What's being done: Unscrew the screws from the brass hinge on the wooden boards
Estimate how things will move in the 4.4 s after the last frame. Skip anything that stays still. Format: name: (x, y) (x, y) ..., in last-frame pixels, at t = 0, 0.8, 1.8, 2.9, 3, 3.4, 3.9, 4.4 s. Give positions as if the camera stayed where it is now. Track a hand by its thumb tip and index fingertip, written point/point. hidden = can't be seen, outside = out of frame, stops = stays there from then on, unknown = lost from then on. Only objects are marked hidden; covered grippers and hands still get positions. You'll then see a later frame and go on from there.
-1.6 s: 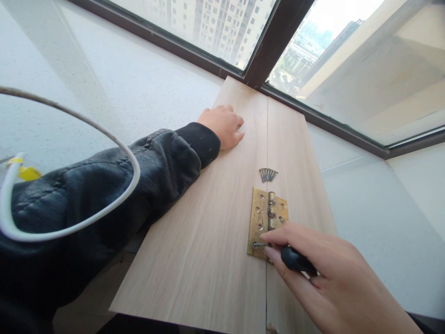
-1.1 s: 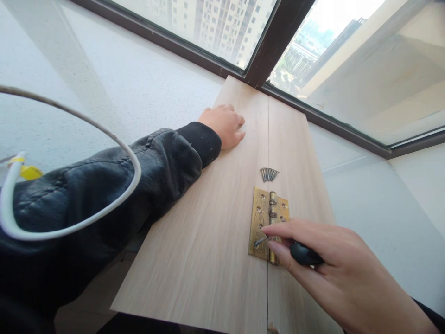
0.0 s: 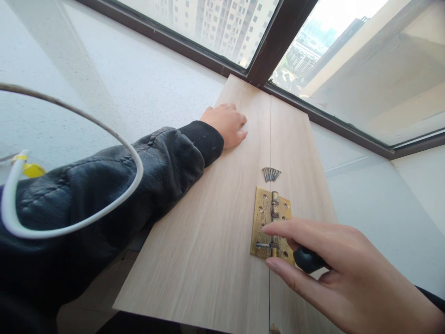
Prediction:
small black-handled screwdriver: (306, 259) (298, 269) (302, 270) (287, 253) (289, 267) (296, 270) (293, 257) (295, 275)
right hand: (273, 250)/(264, 242) (269, 255)/(273, 262) (270, 251)/(274, 265) (269, 240)/(278, 266) (267, 246)/(275, 269) (266, 247)/(266, 260) (268, 244)/(267, 257) (268, 246)/(265, 255)

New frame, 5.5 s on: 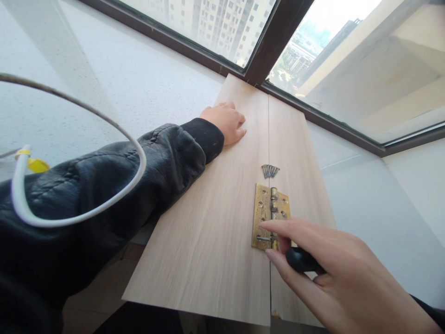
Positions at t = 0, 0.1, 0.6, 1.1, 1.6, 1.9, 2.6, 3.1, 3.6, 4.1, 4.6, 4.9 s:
small black-handled screwdriver: (298, 259) (310, 263) (302, 260) (294, 250) (294, 256) (292, 253) (295, 251) (298, 264) (295, 255) (292, 268) (298, 262) (300, 265)
right hand: (278, 248)/(265, 240) (277, 246)/(267, 236) (273, 244)/(275, 255) (271, 243)/(274, 251) (272, 243)/(273, 250) (268, 244)/(281, 255) (271, 242)/(270, 252) (269, 241)/(266, 249) (271, 240)/(269, 252) (269, 242)/(267, 256) (269, 241)/(267, 252) (268, 243)/(269, 253)

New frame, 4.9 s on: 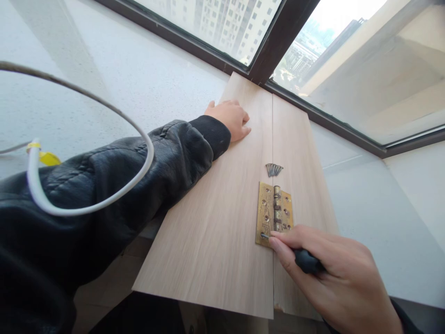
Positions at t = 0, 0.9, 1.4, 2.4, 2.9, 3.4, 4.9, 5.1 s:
small black-handled screwdriver: (305, 261) (294, 252) (348, 252) (283, 252) (299, 257) (305, 254) (305, 260) (305, 261)
right hand: (273, 240)/(274, 249) (274, 241)/(274, 244) (295, 229)/(299, 237) (267, 229)/(283, 264) (276, 234)/(273, 242) (271, 231)/(281, 250) (277, 238)/(277, 242) (278, 239)/(276, 240)

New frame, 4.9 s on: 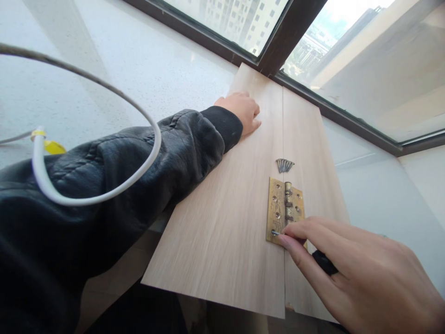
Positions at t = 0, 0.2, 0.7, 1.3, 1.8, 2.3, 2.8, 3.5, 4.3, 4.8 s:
small black-handled screwdriver: (321, 261) (321, 262) (324, 256) (327, 253) (324, 263) (311, 242) (317, 262) (326, 263) (330, 263) (319, 257)
right hand: (290, 237)/(288, 241) (291, 238)/(288, 239) (289, 242)/(304, 253) (288, 237)/(297, 240) (284, 240)/(291, 250) (283, 233)/(289, 245) (281, 237)/(292, 253) (282, 235)/(295, 256) (288, 243)/(283, 230) (287, 237)/(285, 246)

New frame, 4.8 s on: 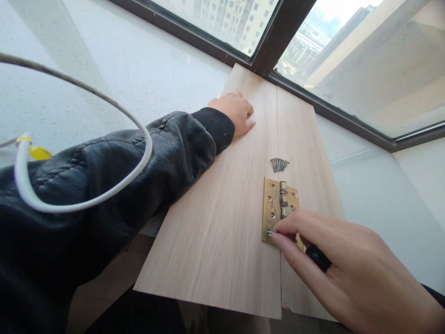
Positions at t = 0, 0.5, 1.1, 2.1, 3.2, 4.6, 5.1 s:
small black-handled screwdriver: (314, 255) (310, 253) (321, 249) (314, 251) (322, 249) (316, 253) (307, 246)
right hand: (282, 236)/(281, 245) (283, 235)/(273, 237) (278, 248)/(284, 235) (287, 236)/(280, 243) (280, 239)/(287, 241) (285, 243)/(278, 233) (280, 236)/(281, 242)

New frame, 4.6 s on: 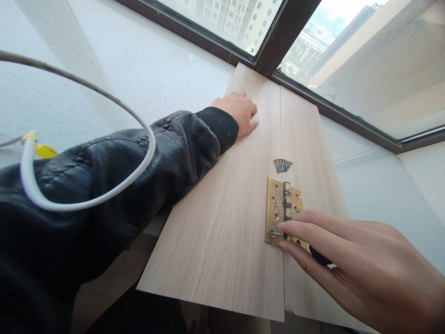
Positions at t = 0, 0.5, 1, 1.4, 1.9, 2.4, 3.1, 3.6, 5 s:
small black-handled screwdriver: (320, 255) (311, 247) (314, 255) (315, 257) (314, 255) (363, 205) (332, 193) (365, 197) (285, 199)
metal screw: (277, 235) (273, 233) (274, 234) (277, 235) (274, 234) (311, 201) (290, 169) stops
left hand: (257, 124)/(254, 115) (257, 124)/(254, 116) (257, 124)/(254, 117) (257, 124)/(254, 116) (257, 123)/(253, 115) (258, 123)/(253, 117) (259, 123)/(253, 116) (259, 115)/(256, 105) (236, 275)/(271, 246)
right hand: (288, 244)/(281, 234) (283, 238)/(284, 243) (285, 239)/(284, 250) (290, 241)/(280, 243) (287, 237)/(300, 256) (318, 193)/(310, 195) (303, 167)/(298, 178) (392, 186)/(377, 186) (287, 209)/(287, 193)

